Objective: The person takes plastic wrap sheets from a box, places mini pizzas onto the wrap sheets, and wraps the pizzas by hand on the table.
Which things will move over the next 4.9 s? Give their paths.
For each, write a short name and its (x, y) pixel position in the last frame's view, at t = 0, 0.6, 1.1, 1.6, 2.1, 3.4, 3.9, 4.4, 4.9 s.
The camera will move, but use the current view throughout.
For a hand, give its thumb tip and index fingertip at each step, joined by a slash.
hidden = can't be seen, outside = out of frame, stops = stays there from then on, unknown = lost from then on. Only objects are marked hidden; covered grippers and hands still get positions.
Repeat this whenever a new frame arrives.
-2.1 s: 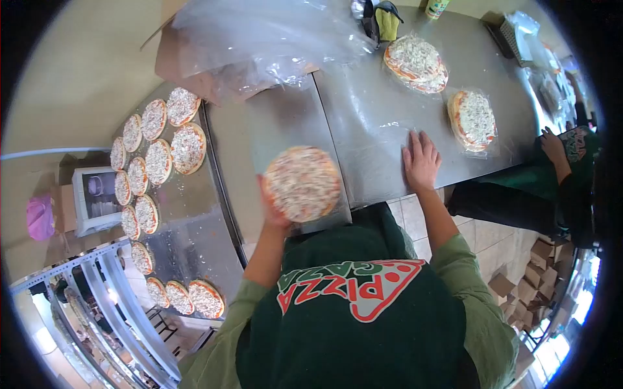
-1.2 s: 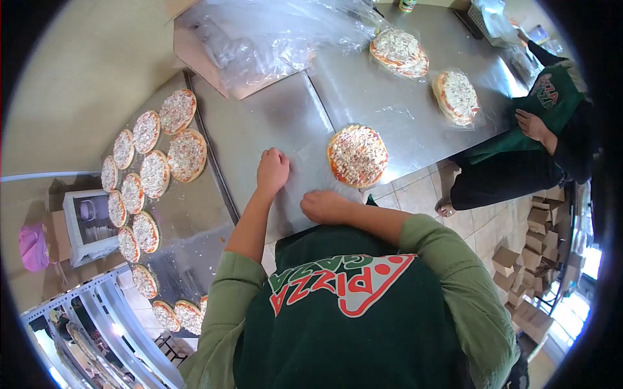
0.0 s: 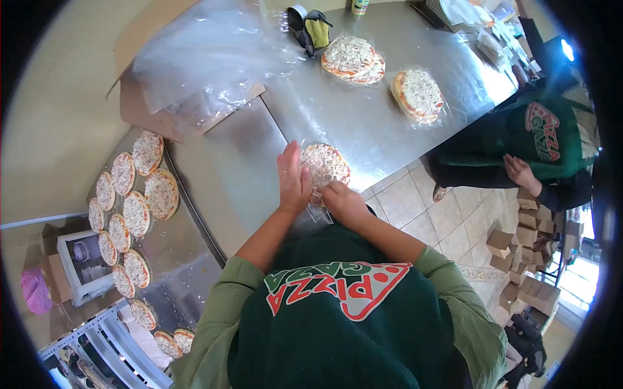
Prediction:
mini cheese pizza: (323, 171) (315, 175) (413, 89) stops
clear plastic wrap sheet: (323, 173) (316, 179) (415, 93) stops
clear plastic wrap sheet: hidden hidden hidden hidden (195, 114) (177, 235) (195, 232) (222, 226) (275, 196)
left hand: (313, 170)/(302, 146) (280, 190)/(283, 185) (287, 134)/(275, 128) (215, 96)/(184, 81) (172, 129)/(172, 126) (144, 273)/(148, 255) (195, 278)/(179, 267) (230, 231)/(221, 225) (230, 215)/(239, 227)
right hand: (327, 200)/(323, 191) (330, 160)/(327, 157) (429, 77)/(421, 78) (389, 76)/(393, 60) (199, 117)/(185, 102) (163, 96)/(155, 82) (178, 190)/(193, 206) (220, 224)/(214, 218) (293, 184)/(288, 184)

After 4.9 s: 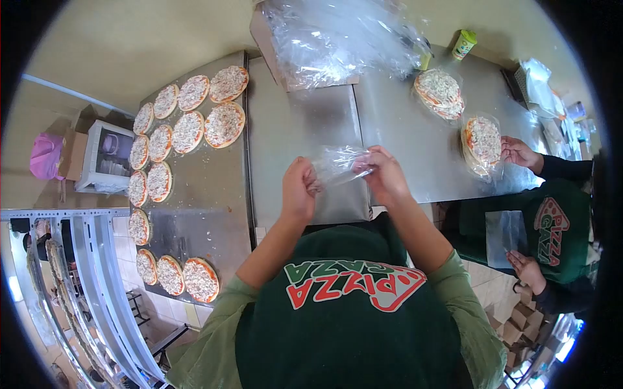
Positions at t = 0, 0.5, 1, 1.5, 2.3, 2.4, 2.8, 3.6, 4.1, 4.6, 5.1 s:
mini cheese pizza: (201, 279) (201, 279) (201, 279) (201, 279) (197, 270) (191, 265) (240, 199) (361, 171) stops
clear plastic wrap sheet: (340, 167) (352, 182) (371, 183) (345, 178) (345, 178) (345, 178) (345, 178) (337, 181) (364, 167) (378, 173) (383, 169)
left hand: (300, 159)/(303, 173) (288, 181)/(290, 186) (349, 185)/(333, 151) (312, 189)/(290, 162) (187, 305)/(193, 280) (182, 296)/(182, 269) (202, 217)/(221, 192) (294, 163)/(285, 158) (326, 162)/(320, 153) (393, 178)/(405, 147) (413, 132)/(412, 98)
right hand: (365, 160)/(361, 158) (409, 148)/(408, 149) (419, 150)/(422, 137) (383, 169)/(385, 139) (392, 159)/(385, 140) (390, 160)/(384, 141) (395, 166)/(397, 147) (324, 218)/(327, 210) (373, 196)/(371, 200) (422, 173)/(431, 170) (417, 170)/(419, 167)

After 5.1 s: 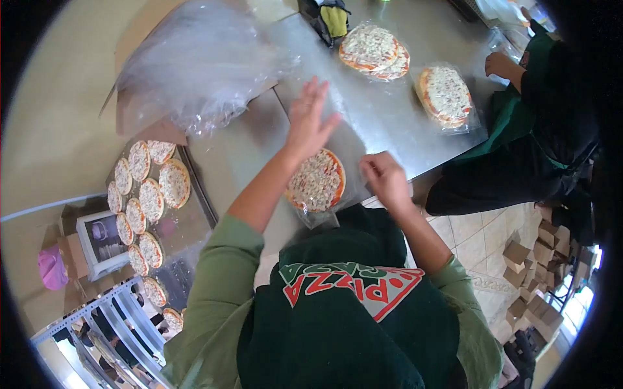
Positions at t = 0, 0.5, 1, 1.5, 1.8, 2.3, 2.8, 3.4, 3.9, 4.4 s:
mini cheese pizza: (314, 179) (314, 179) (312, 178) (444, 86) (443, 90) (439, 94) stops
clear plastic wrap sheet: (329, 177) (312, 184) (314, 184) (445, 92) (445, 92) (442, 97) stops
clear plastic wrap sheet: hidden hidden hidden hidden hidden (204, 108) (198, 177) (270, 200) (277, 182) (304, 179)
left hand: (344, 126)/(328, 86) (305, 181)/(294, 155) (273, 185)/(280, 186) (281, 148)/(259, 137) (215, 116)/(191, 107) (157, 165)/(159, 162) (157, 239)/(161, 224) (228, 220)/(224, 211) (202, 237)/(210, 248) (221, 209)/(231, 215)
right hand: (365, 167)/(367, 162) (317, 217)/(314, 209) (326, 168)/(322, 158) (460, 74)/(460, 68) (434, 87)/(438, 65) (192, 121)/(176, 91) (186, 115)/(178, 94) (234, 209)/(226, 217) (269, 194)/(267, 193) (336, 144)/(334, 149)

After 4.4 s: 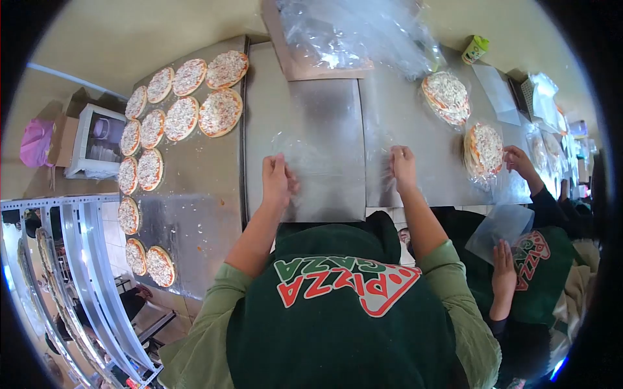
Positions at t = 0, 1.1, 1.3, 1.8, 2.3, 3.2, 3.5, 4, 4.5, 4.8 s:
mini cheese pizza: (161, 265) (161, 265) (161, 265) (159, 256) (293, 168) (368, 166) stops
clear plastic wrap sheet: (338, 170) (362, 171) (362, 171) (362, 171) (362, 171) (335, 171) (358, 165) (373, 169) (383, 168) (368, 168)
left hand: (278, 152)/(283, 163) (210, 204)/(186, 207) (163, 293)/(171, 286) (152, 287)/(147, 259) (241, 161)/(280, 148) (295, 149)/(288, 145) (318, 141)/(315, 142) (368, 194)/(372, 147) (379, 183)/(381, 149) (374, 160)/(381, 138)
right hand: (397, 150)/(392, 152) (398, 178)/(392, 153) (398, 175)/(390, 154) (392, 171)/(391, 147) (404, 174)/(408, 156) (312, 204)/(307, 193) (362, 189)/(366, 187) (391, 203)/(400, 179) (426, 172)/(426, 169) (373, 197)/(372, 188)

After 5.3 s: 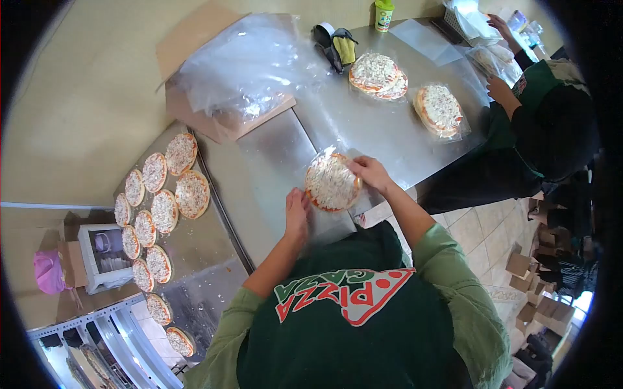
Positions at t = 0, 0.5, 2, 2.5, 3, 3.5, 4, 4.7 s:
mini cheese pizza: (333, 181) (422, 111) (436, 104) stops
clear plastic wrap sheet: (334, 183) (421, 114) (436, 108) stops
clear plastic wrap sheet: hidden hidden (241, 122) (212, 164) (238, 208) (208, 229) (229, 225) (275, 190)
left hand: (296, 191)/(296, 188) (329, 149)/(330, 146) (200, 138)/(211, 136) (179, 237)/(188, 224) (176, 245)/(189, 240) (156, 277)/(168, 276) (172, 270)/(178, 277) (239, 218)/(245, 222)
right hand: (349, 168)/(353, 164) (438, 104)/(429, 102) (239, 191)/(228, 176) (224, 98)/(222, 78) (232, 159)/(220, 144) (252, 93)/(242, 84) (217, 147)/(179, 139) (293, 202)/(289, 200)

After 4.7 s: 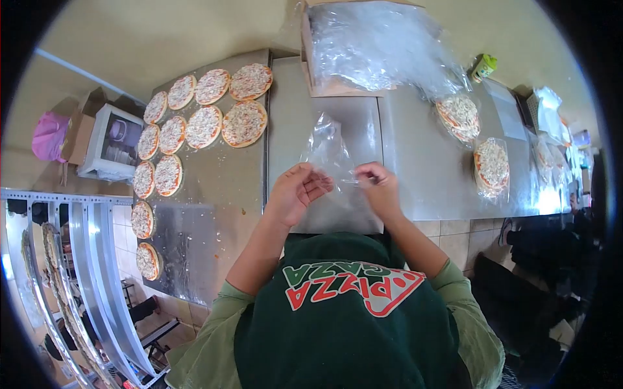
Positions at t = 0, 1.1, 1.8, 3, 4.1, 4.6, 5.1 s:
mini cheese pizza: (148, 262) (148, 262) (148, 262) (153, 254) (381, 190) stops
clear plastic wrap sheet: (331, 160) (375, 192) (372, 195) (362, 192) (363, 196) (381, 189) (393, 193)
left hand: (306, 166)/(310, 172) (364, 186)/(365, 173) (332, 224)/(333, 176) (145, 282)/(143, 256) (332, 172)/(325, 159) (334, 153)/(335, 160) (396, 206)/(406, 175)
right hand: (358, 177)/(355, 174) (423, 169)/(422, 168) (408, 214)/(408, 171) (406, 183)/(407, 166) (397, 193)/(399, 181) (357, 211)/(357, 204) (432, 210)/(441, 209)

